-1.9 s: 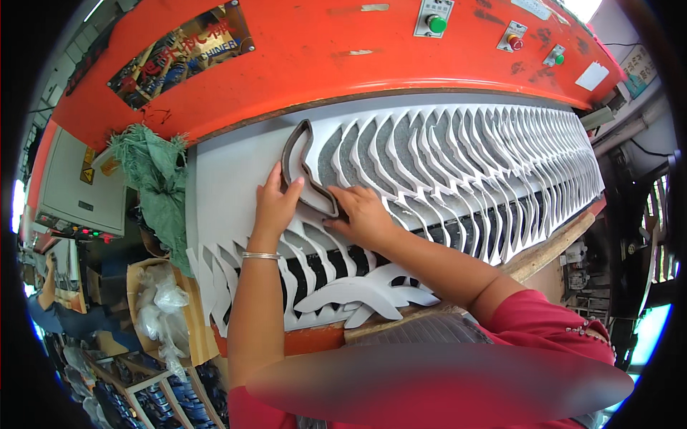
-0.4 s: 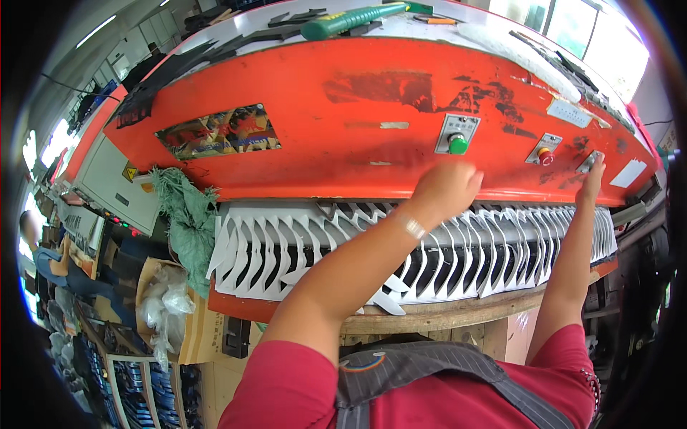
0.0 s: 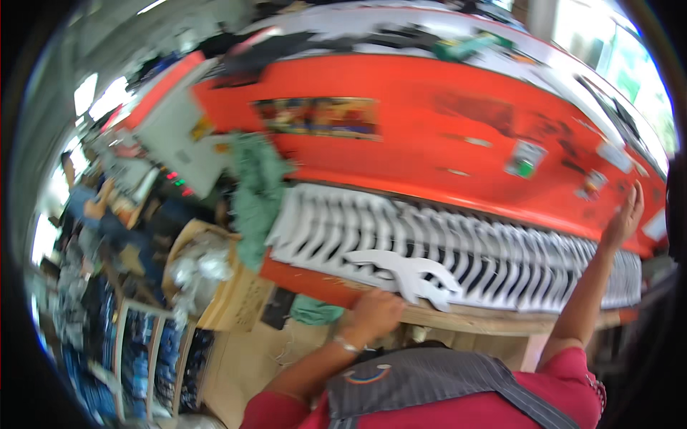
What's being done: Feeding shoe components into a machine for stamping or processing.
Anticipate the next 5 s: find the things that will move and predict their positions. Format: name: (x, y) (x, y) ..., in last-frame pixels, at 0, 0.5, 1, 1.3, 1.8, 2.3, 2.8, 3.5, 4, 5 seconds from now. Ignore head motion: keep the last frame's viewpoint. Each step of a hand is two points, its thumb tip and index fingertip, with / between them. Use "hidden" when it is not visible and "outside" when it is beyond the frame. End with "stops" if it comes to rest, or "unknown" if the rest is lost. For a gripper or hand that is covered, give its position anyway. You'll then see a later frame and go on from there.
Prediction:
curved metal cutting die: (409, 199) (399, 189) (393, 203) (397, 217) (308, 330) (339, 336) (441, 316) (480, 293) (471, 293) (477, 291)
bunch of white cut pieces: (408, 275) (408, 275) (408, 275) (408, 275) (408, 275) (408, 275) (408, 275) (424, 296) (423, 291) (423, 266)
left hand: (405, 302)/(400, 304) (416, 284)/(409, 287) (394, 316)/(397, 316) (361, 297)/(366, 275) (333, 334)/(324, 302) (355, 340)/(323, 314) (425, 322)/(415, 298) (387, 311)/(406, 269) (394, 304)/(408, 266) (387, 286)/(401, 249)
right hand: (629, 191)/(632, 183) (408, 196)/(412, 180) (397, 224)/(411, 203) (435, 217)/(419, 216) (354, 313)/(342, 314) (361, 331)/(353, 327) (447, 313)/(443, 307) (489, 282)/(494, 286) (489, 277)/(490, 278) (482, 279)/(483, 276)

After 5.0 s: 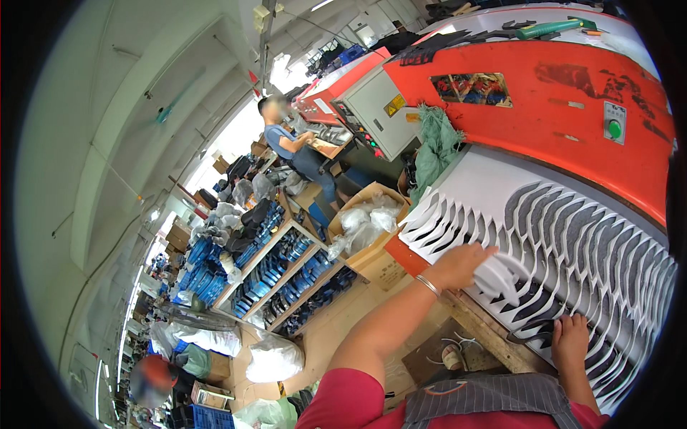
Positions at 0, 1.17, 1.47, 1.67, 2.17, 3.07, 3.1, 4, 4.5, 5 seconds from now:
curved metal cutting die: (540, 331) (494, 271) (492, 259) (492, 259) (492, 259) (497, 265) (498, 265) (496, 273) (493, 273) (502, 271)
bunch of white cut pieces: (498, 275) outside outside outside outside hidden hidden hidden hidden hidden
left hand: (471, 280)/(497, 252) outside outside outside outside outside outside (402, 369)/(404, 369) (389, 370)/(390, 372) (394, 353)/(397, 350)
right hand: (559, 324)/(564, 321) (514, 277)/(522, 258) (511, 255)/(522, 232) (516, 243)/(528, 220) (520, 232)/(531, 210) (519, 267)/(532, 242) (519, 267)/(533, 240) (524, 289)/(531, 264) (522, 294)/(529, 269) (525, 295)/(536, 268)

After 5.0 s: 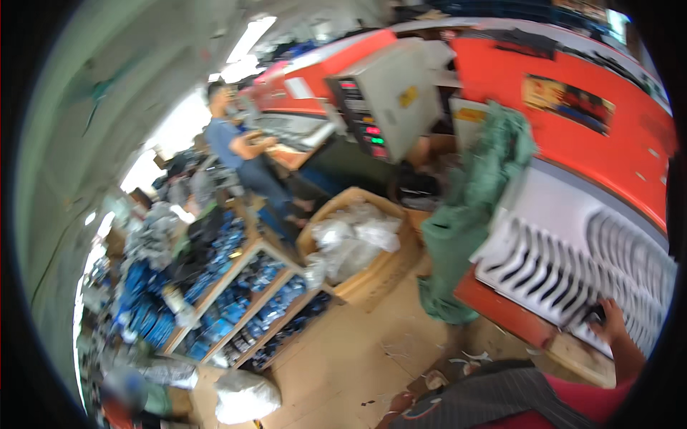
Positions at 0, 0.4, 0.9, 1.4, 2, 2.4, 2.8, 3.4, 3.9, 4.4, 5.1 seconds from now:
curved metal cutting die: (588, 313) (584, 331) (589, 333) (582, 334) (602, 275) (574, 214) (575, 218) (578, 205) (590, 190) (595, 190) (611, 199)
white scrap strip: hidden hidden (481, 240) (493, 223) (458, 275) (530, 293) (484, 231) hidden hidden hidden hidden
left hand: (418, 398)/(418, 393) (391, 380)/(389, 382) (461, 244)/(456, 243) (489, 229)/(482, 232) (450, 273)/(461, 272) (516, 295)/(517, 287) (500, 258)/(480, 241) (552, 211)/(542, 197) (565, 194)/(565, 187) (575, 194)/(577, 187) (572, 179)/(567, 179)
right hand: (592, 328)/(601, 302) (586, 349)/(602, 324) (593, 346)/(591, 343) (596, 357)/(597, 338) (617, 302)/(611, 290) (577, 248)/(576, 234) (578, 251)/(587, 226) (579, 257)/(594, 232) (577, 237)/(591, 218) (578, 236)/(588, 223) (593, 237)/(608, 216)

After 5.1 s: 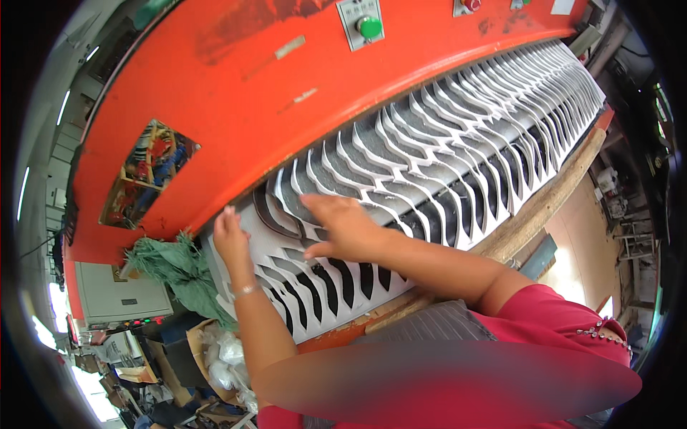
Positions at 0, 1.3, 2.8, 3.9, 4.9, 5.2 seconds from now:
curved metal cutting die: (273, 214) (273, 214) (290, 270) (286, 264) hidden hidden
left hand: (240, 205)/(239, 201) (456, 183)/(439, 190) (281, 271)/(272, 256) (264, 264)/(255, 249) (433, 290)/(424, 290) (422, 305)/(416, 303)
right hand: (317, 250)/(313, 196) (579, 35)/(572, 29) (329, 309)/(317, 284) (328, 306)/(313, 271) (631, 56)/(622, 43) (457, 174)/(446, 122)

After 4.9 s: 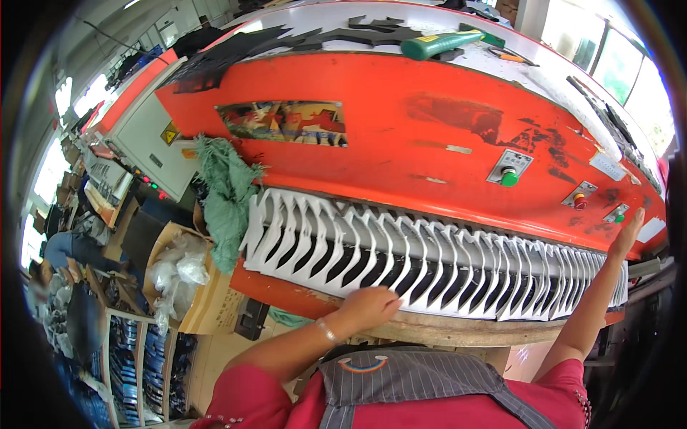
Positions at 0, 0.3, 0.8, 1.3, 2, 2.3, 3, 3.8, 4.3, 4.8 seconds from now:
curved metal cutting die: hidden hidden (334, 196) (283, 265) (376, 229) (309, 182) (314, 188) (321, 188) (330, 175) (330, 175)
curved white cut piece: hidden hidden hidden (300, 269) (334, 228) (368, 279) (341, 277) stops
left hand: (406, 304)/(398, 305) (387, 319)/(382, 318) (378, 324)/(376, 324) (304, 276)/(312, 246) (351, 245)/(340, 231) (361, 275)/(360, 254) (307, 195)/(308, 180) (307, 184)/(308, 174) (491, 178)/(484, 180) (391, 268)/(383, 272)
right hand: (640, 208)/(640, 203) (469, 183)/(475, 159) (335, 213)/(343, 196) (354, 274)/(336, 276) (401, 239)/(398, 238) (317, 211)/(320, 189) (315, 230)/(326, 213) (316, 218)/(326, 202) (600, 174)/(603, 187) (604, 173)/(611, 174)

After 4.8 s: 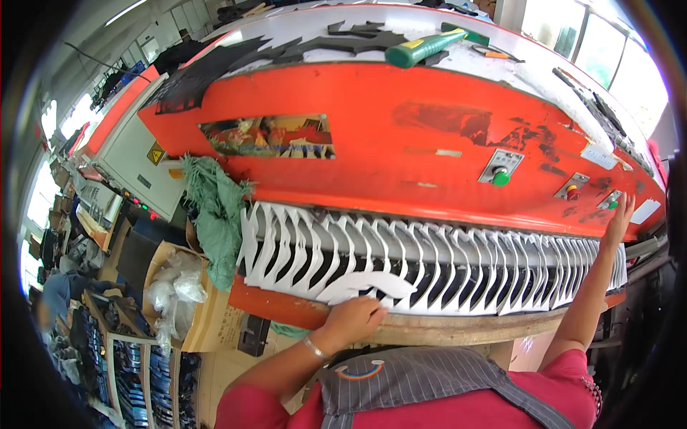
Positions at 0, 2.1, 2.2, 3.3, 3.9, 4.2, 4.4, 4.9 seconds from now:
curved metal cutting die: (319, 214) (319, 214) (319, 214) hidden (298, 217) (301, 297) (284, 335) (327, 332)
curved white cut piece: hidden hidden hidden hidden hidden (300, 292) (285, 340) (292, 336)
left hand: (393, 311)/(385, 312) (311, 231)/(308, 220) (341, 230)/(340, 220) (385, 332)/(379, 329) (347, 370)/(349, 368) (274, 325)/(292, 300) (276, 358)/(270, 312) (301, 341)/(280, 321)
right hand: (624, 195)/(630, 193) (396, 278)/(431, 236) (448, 258)/(480, 224) (511, 163)/(533, 140) (281, 248)/(302, 229) (331, 308)/(310, 301) (314, 356)/(306, 349) (336, 349)/(329, 344)

